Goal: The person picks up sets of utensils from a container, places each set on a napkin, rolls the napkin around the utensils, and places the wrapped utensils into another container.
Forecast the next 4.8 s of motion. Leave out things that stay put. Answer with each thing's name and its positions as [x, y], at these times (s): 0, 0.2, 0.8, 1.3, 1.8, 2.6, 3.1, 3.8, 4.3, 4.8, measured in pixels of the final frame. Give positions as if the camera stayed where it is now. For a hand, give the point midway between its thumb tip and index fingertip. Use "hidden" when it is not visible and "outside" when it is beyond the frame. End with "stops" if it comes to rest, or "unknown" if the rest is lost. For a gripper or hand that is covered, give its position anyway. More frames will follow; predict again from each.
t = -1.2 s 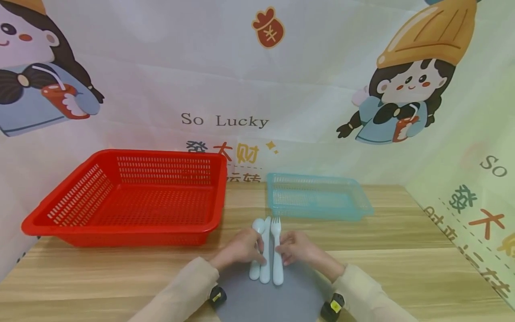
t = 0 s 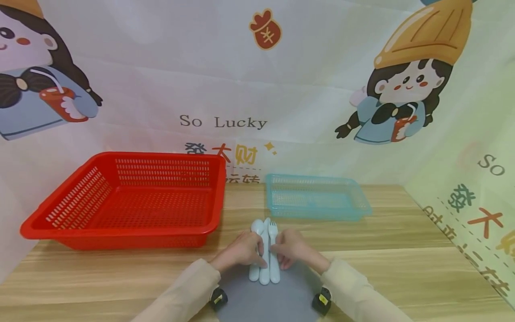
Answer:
left hand: [257, 254] [257, 254] [257, 254] [259, 254] [260, 259] [260, 261] [260, 261] [254, 251] [238, 282] [236, 311]
right hand: [267, 244] [267, 245] [268, 244] [268, 244] [268, 244] [268, 244] [268, 244] [275, 246] [295, 284] [291, 304]

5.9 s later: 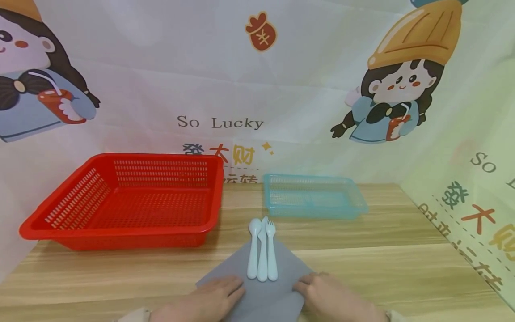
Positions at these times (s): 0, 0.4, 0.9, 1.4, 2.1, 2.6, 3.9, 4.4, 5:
gray cloth napkin: [265, 287] [265, 285] [265, 275] [266, 265] [265, 261] stops
left hand: [239, 298] [227, 281] [226, 258] [228, 253] [263, 280] unknown
right hand: [290, 285] [290, 275] [289, 259] [289, 255] [288, 253] [272, 263] [271, 294] [272, 280] [292, 288]

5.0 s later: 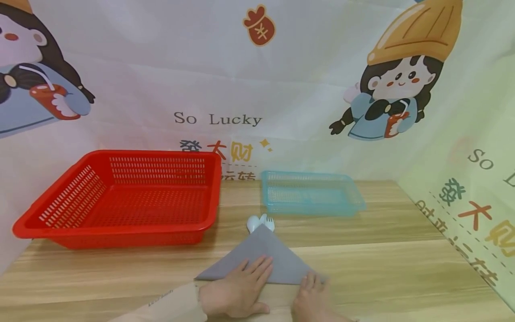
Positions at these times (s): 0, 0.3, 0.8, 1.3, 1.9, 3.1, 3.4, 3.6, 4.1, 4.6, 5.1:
left hand: [267, 279] [267, 279] [267, 280] [265, 282] [254, 283] [251, 282] [250, 282] [250, 282] [245, 285] [219, 290] [211, 283]

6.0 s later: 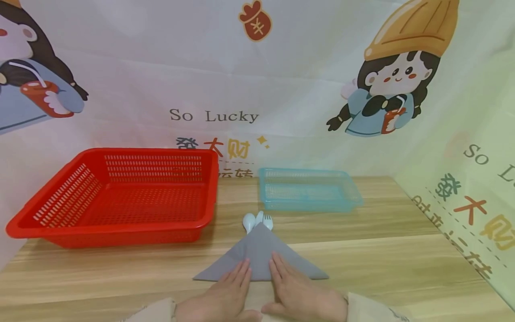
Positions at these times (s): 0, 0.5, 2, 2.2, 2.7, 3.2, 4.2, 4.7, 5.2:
left hand: [253, 283] [255, 278] [269, 275] stops
right hand: [259, 275] [260, 275] [271, 268] [271, 266] [269, 266] [267, 274] [293, 279] [303, 272] [282, 256]

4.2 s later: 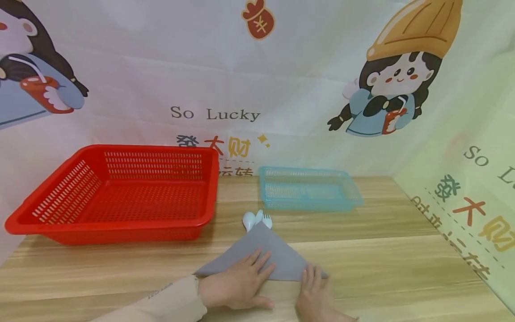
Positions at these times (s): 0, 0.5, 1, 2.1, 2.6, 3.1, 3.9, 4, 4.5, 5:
right hand: [292, 278] [302, 271] [282, 255] [280, 256] [276, 238] [277, 242] [275, 252] [276, 250] [268, 244] [263, 244]

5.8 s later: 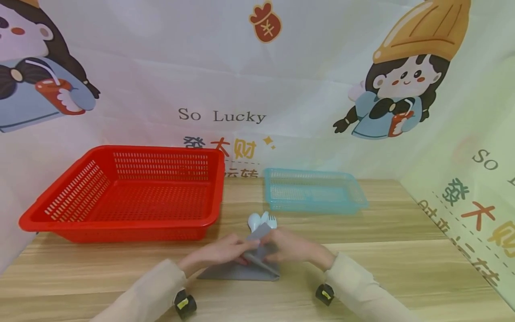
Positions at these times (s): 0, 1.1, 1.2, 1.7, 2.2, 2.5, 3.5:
left hand: [251, 246] [241, 258] stops
right hand: [257, 250] [270, 256] [271, 268] [271, 270] [273, 273] [273, 267] [269, 275]

